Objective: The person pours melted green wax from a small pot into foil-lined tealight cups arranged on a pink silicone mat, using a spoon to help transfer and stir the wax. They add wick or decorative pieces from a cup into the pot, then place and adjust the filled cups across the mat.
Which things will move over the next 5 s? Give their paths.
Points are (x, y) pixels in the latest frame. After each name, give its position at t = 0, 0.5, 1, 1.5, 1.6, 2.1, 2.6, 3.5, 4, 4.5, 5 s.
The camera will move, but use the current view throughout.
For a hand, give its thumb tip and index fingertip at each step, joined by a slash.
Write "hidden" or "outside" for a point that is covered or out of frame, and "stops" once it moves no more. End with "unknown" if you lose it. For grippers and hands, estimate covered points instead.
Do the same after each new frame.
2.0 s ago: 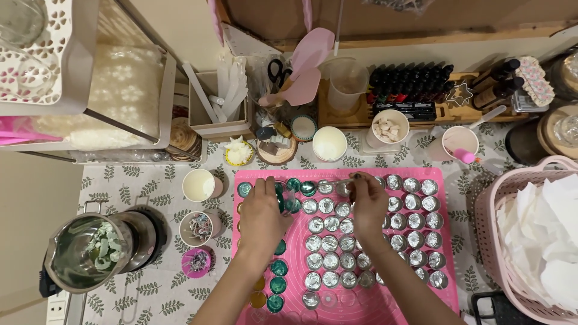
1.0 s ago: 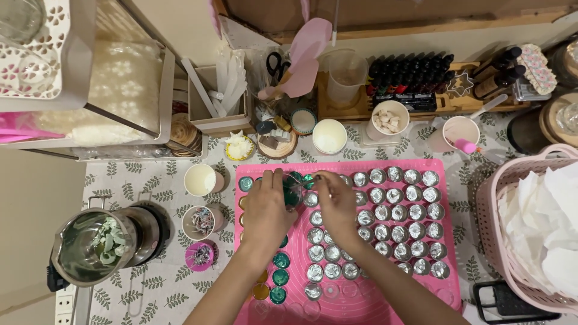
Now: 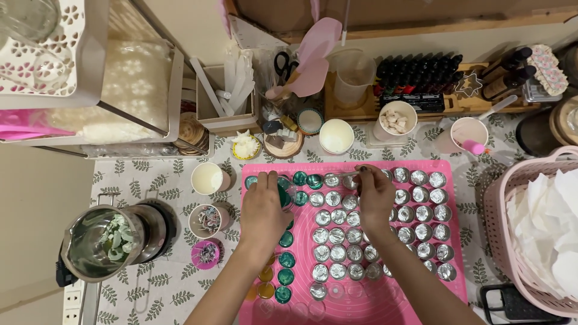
small clear cup of green wax: (281, 193) (278, 193) (291, 194) (298, 200) (298, 201) (288, 201) (285, 206) (291, 204) (297, 198) (293, 200) (284, 201)
small metal spoon: (340, 176) (331, 181) (317, 188) (309, 202) (314, 200) (339, 194) (336, 200) (336, 194) (306, 198) (328, 191) (340, 193)
left hand: (285, 216)/(274, 174) (285, 215)/(268, 174) (295, 216)/(281, 175) (302, 218)/(291, 180) (302, 219)/(291, 180) (290, 223)/(282, 184) (292, 228)/(280, 185) (293, 226)/(282, 187) (295, 221)/(291, 183) (295, 217)/(287, 183) (288, 224)/(279, 185)
right hand: (364, 171)/(356, 170) (344, 188)/(339, 180) (341, 187)/(333, 179) (323, 200)/(318, 195) (329, 197)/(324, 192) (368, 192)/(359, 189) (353, 206)/(349, 199) (373, 200)/(367, 193) (317, 195)/(313, 191) (356, 188)/(348, 184) (364, 194)/(359, 187)

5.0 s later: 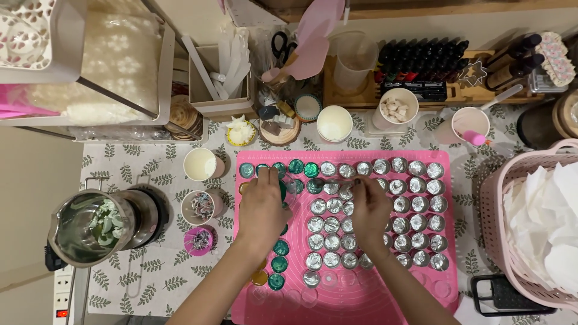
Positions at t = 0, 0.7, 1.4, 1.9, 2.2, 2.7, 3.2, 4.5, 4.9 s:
small clear cup of green wax: (280, 190) (296, 190) (287, 192) (284, 193) (288, 194) (296, 193) (285, 193) (293, 193) (289, 194)
small metal spoon: (337, 182) (312, 184) (333, 182) (335, 186) (346, 185) (308, 192) (324, 183) (306, 190) (316, 187)
left hand: (283, 212)/(275, 173) (293, 212)/(290, 172) (286, 211)/(282, 173) (283, 215)/(276, 177) (287, 214)/(280, 175) (294, 212)/(289, 175) (286, 210)/(281, 175) stops
right hand: (362, 183)/(357, 177) (330, 185)/(325, 178) (361, 180)/(353, 176) (358, 192)/(352, 185) (372, 191)/(367, 184) (321, 192)/(317, 185) (355, 178)/(347, 173) (319, 186)/(314, 181) (339, 183)/(333, 177)

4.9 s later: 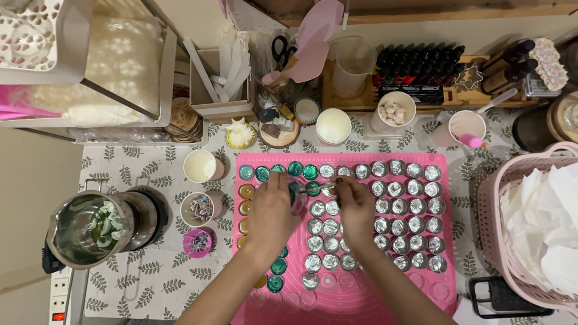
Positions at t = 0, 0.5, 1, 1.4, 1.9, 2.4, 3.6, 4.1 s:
small clear cup of green wax: (291, 195) (278, 192) (280, 191) (291, 190) (296, 190) (287, 187) (302, 190) (292, 192)
small metal spoon: (317, 188) (337, 184) (340, 183) (303, 186) (316, 186) (337, 172) (314, 188) (327, 184)
left hand: (290, 213)/(284, 177) (280, 216)/(271, 176) (280, 214)/(272, 174) (292, 211)/(286, 177) (294, 212)/(289, 175) (289, 206)/(280, 173) (302, 209)/(298, 178) (295, 210)/(289, 177)
right hand: (340, 185)/(334, 179) (365, 183)/(359, 176) (365, 190)/(359, 182) (318, 187)/(312, 179) (334, 185)/(328, 179) (366, 169)/(356, 166) (326, 188)/(320, 182) (355, 180)/(346, 176)

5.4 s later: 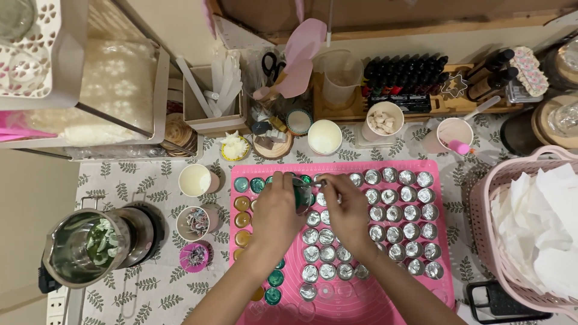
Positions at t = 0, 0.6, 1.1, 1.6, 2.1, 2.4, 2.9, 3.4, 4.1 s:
small metal spoon: (311, 184) (325, 182) (346, 177) (341, 179) (310, 194) (318, 192) (347, 181) (342, 181) (316, 194)
left hand: (301, 218)/(289, 178) (306, 215)/(295, 176) (288, 218)/(280, 183) (289, 218)/(280, 182) (306, 216)/(293, 182) (299, 219)/(289, 180) (287, 216)/(278, 181) (289, 219)/(277, 182) (302, 217)/(294, 180)
right hand: (327, 184)/(322, 176) (346, 178)/(338, 175) (370, 176)/(363, 172) (361, 192)/(355, 182) (319, 195)/(313, 188) (334, 191)/(326, 188) (375, 180)/(368, 175) (359, 189)/(354, 181) (327, 192)/(322, 185)

